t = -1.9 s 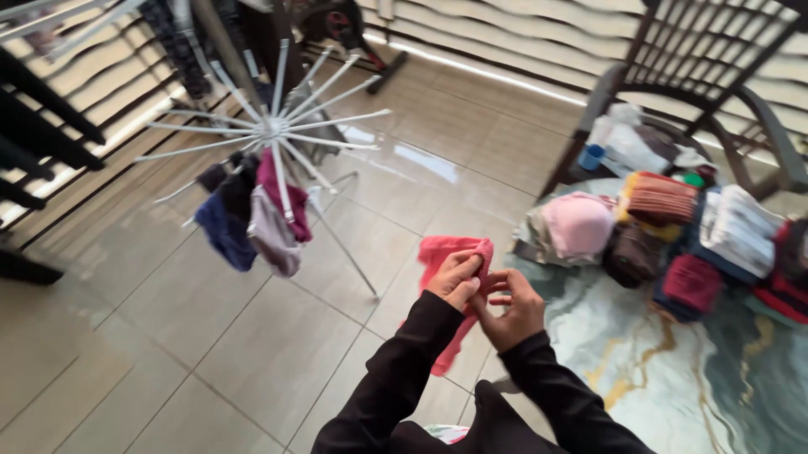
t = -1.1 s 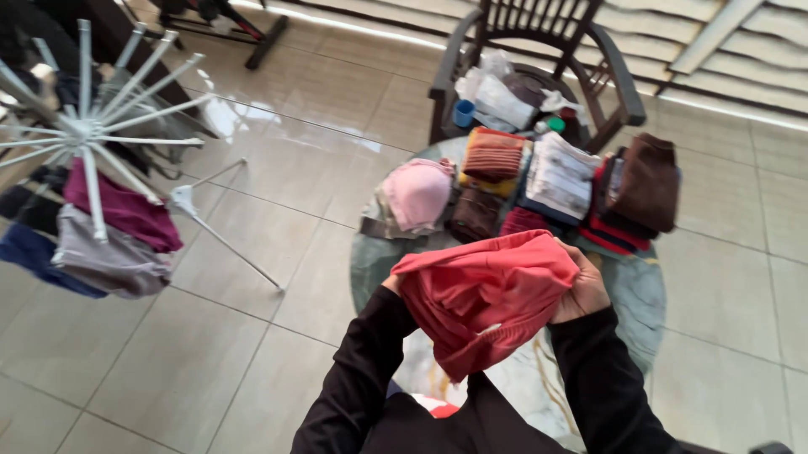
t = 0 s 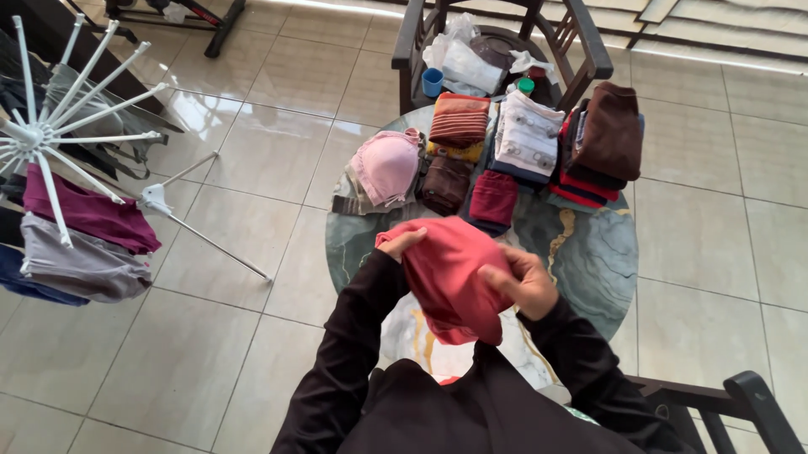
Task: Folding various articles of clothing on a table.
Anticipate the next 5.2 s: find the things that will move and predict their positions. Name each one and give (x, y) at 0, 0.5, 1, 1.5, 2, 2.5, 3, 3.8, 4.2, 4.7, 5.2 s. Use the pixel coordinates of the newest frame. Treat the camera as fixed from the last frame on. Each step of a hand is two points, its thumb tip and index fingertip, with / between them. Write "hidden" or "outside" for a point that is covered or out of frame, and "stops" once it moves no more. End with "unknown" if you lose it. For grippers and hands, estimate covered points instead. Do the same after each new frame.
coral red underwear: (452, 275) (450, 249) (438, 254) (450, 292) (448, 251) (459, 236) (460, 220) (456, 314) (448, 317) (446, 313) (445, 311)
left hand: (417, 232)/(429, 231) (353, 220)/(366, 217) (402, 226)/(408, 191) (423, 277)/(421, 244) (381, 247)/(364, 229) (371, 216)/(370, 210) (366, 196)/(368, 196) (401, 340)/(402, 325) (442, 282)/(439, 279) (436, 282)/(437, 253) (424, 250)/(429, 231)
right hand: (488, 274)/(477, 260) (558, 231)/(551, 216) (510, 252)/(523, 225) (463, 271)/(481, 268) (513, 268)/(539, 259) (551, 248)/(559, 239) (567, 225)/(573, 216) (499, 355)/(514, 349) (466, 275)/(472, 271) (455, 272)/(463, 248) (456, 267)/(465, 243)

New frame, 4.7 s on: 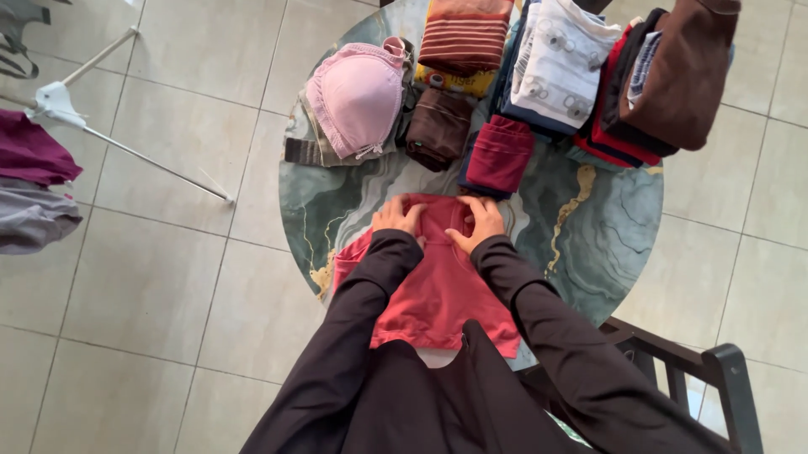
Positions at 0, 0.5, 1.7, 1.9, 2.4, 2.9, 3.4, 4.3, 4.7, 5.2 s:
coral red underwear: (436, 277) (435, 275) (444, 292) (445, 293) (439, 296) (441, 293) (441, 313) (453, 317) (458, 305) (428, 293)
left hand: (424, 240)/(425, 204) (408, 197)/(415, 173) (414, 293)/(419, 290) (414, 296)/(417, 294) (393, 264)/(390, 229) (381, 251)/(383, 250) (368, 328)/(369, 324) (384, 330)/(362, 297) (362, 305)/(360, 291) (357, 311)/(337, 293)
right hand: (447, 230)/(457, 199) (448, 223)/(460, 191) (471, 289)/(467, 287) (477, 291)/(471, 288) (484, 272)/(485, 247) (497, 274)/(508, 254) (505, 342)/(505, 340) (545, 305)/(560, 287) (544, 289)/(554, 291) (477, 270)/(501, 251)

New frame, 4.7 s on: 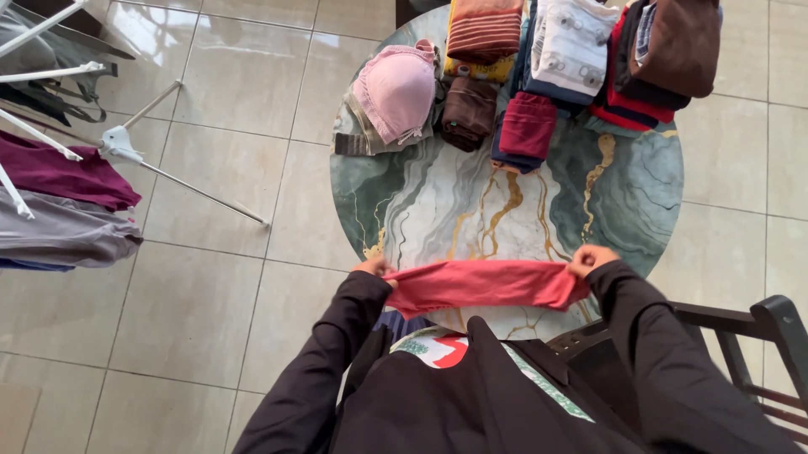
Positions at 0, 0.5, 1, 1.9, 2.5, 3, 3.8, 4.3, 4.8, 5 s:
coral red underwear: (484, 285) (456, 268) (486, 261) (499, 260) (508, 259) (519, 248) (539, 243) (530, 253) (482, 147) (464, 100)
left hand: (393, 285)/(390, 271) (387, 296)/(368, 281) (435, 295)/(416, 277) (434, 295)/(404, 279) (457, 285)/(443, 258) (459, 281)/(436, 262) (489, 279)/(480, 265) (502, 268)/(481, 251) (460, 157)/(454, 151) (429, 121)/(423, 126)
right hand: (566, 268)/(576, 270) (501, 237)/(521, 216) (425, 298)/(433, 269) (438, 313)/(456, 267) (475, 274)/(472, 263) (477, 281)/(486, 250) (536, 254)/(548, 238) (522, 258)/(535, 255) (529, 146)/(550, 119) (488, 122)/(492, 85)

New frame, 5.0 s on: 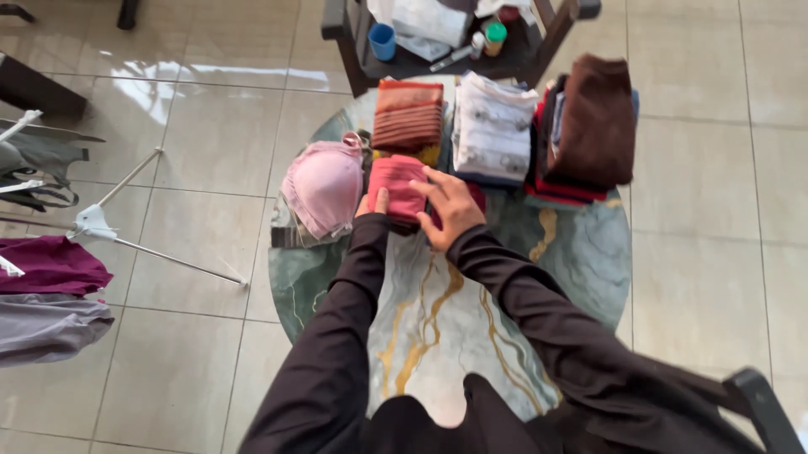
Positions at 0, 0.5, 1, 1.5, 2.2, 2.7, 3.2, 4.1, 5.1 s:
coral red underwear: (398, 188) (394, 191) (393, 194) (426, 176) stops
pale lilac underwear: (50, 329) (50, 329) (50, 329) (50, 329) (50, 329) (84, 307) (64, 326) outside (195, 422)
left hand: (384, 190)/(380, 192) (382, 196)/(372, 194) (372, 205)/(363, 211) (303, 366)/(298, 365) outside (106, 441)/(109, 434) (92, 426)/(96, 418) outside outside
right hand: (420, 214)/(416, 179) (396, 203)/(382, 171) (394, 217)/(372, 181) (332, 381)/(297, 353) (117, 359)/(105, 351) (120, 329)/(101, 321) (67, 322)/(57, 314) outside (299, 394)/(315, 381)

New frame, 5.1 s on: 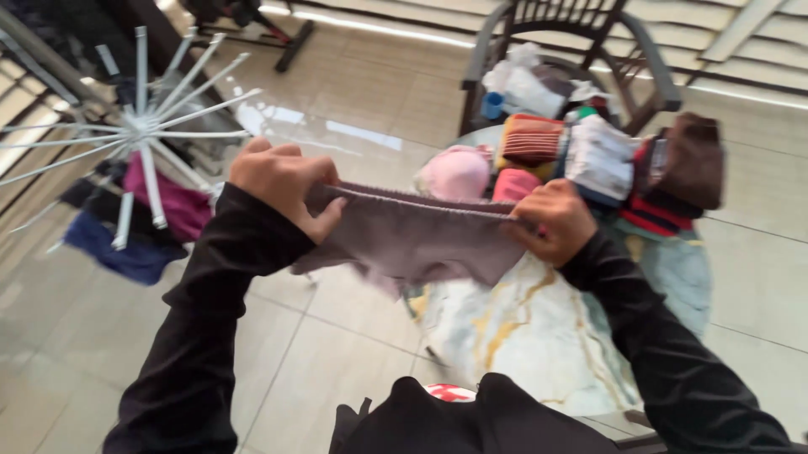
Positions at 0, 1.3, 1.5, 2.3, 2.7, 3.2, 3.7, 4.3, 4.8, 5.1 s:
pale lilac underwear: (410, 240) (548, 295) (540, 297) (529, 312) (532, 304) (540, 290) (535, 298) (533, 293) (535, 289) (538, 281)
left hand: (341, 205)/(335, 188) (510, 267)/(515, 252) (521, 344)/(513, 329) (521, 364)/(504, 341) (515, 355)/(508, 329) (507, 360)/(531, 310) (496, 356)/(520, 341) (506, 298)/(497, 289) (500, 293)/(492, 285) (515, 305)/(528, 291)
right hand: (504, 234)/(518, 228) (622, 298)/(644, 282) (576, 338)/(582, 344) (530, 372)/(529, 364) (533, 370)/(549, 367) (526, 363)/(543, 308) (532, 375)/(542, 325) (561, 307)/(565, 316) (575, 305)/(588, 316) (561, 284)/(567, 279)

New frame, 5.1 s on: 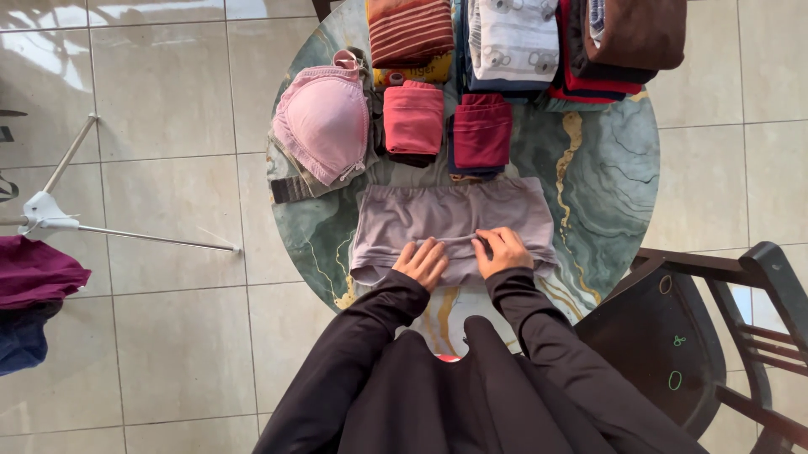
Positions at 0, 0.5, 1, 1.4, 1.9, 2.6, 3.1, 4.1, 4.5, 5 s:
pale lilac underwear: (452, 232) (452, 229) (454, 231) (459, 229) (469, 237) stops
left hand: (435, 274)/(443, 256) (434, 283)/(438, 252) (400, 281)/(426, 258) (392, 271)/(413, 254) (383, 264)/(392, 261) (378, 229)/(370, 222) (372, 225)/(360, 224) (377, 230)/(377, 211) (388, 209)/(381, 202) (409, 226)/(388, 193)
right hand: (475, 241)/(481, 233) (493, 230)/(498, 232) (492, 286)/(482, 250) (529, 268)/(504, 246) (564, 264)/(554, 256) (558, 214)/(565, 216) (552, 218)/(570, 209) (500, 269)/(515, 227) (470, 268)/(477, 225) (457, 262)/(477, 226)

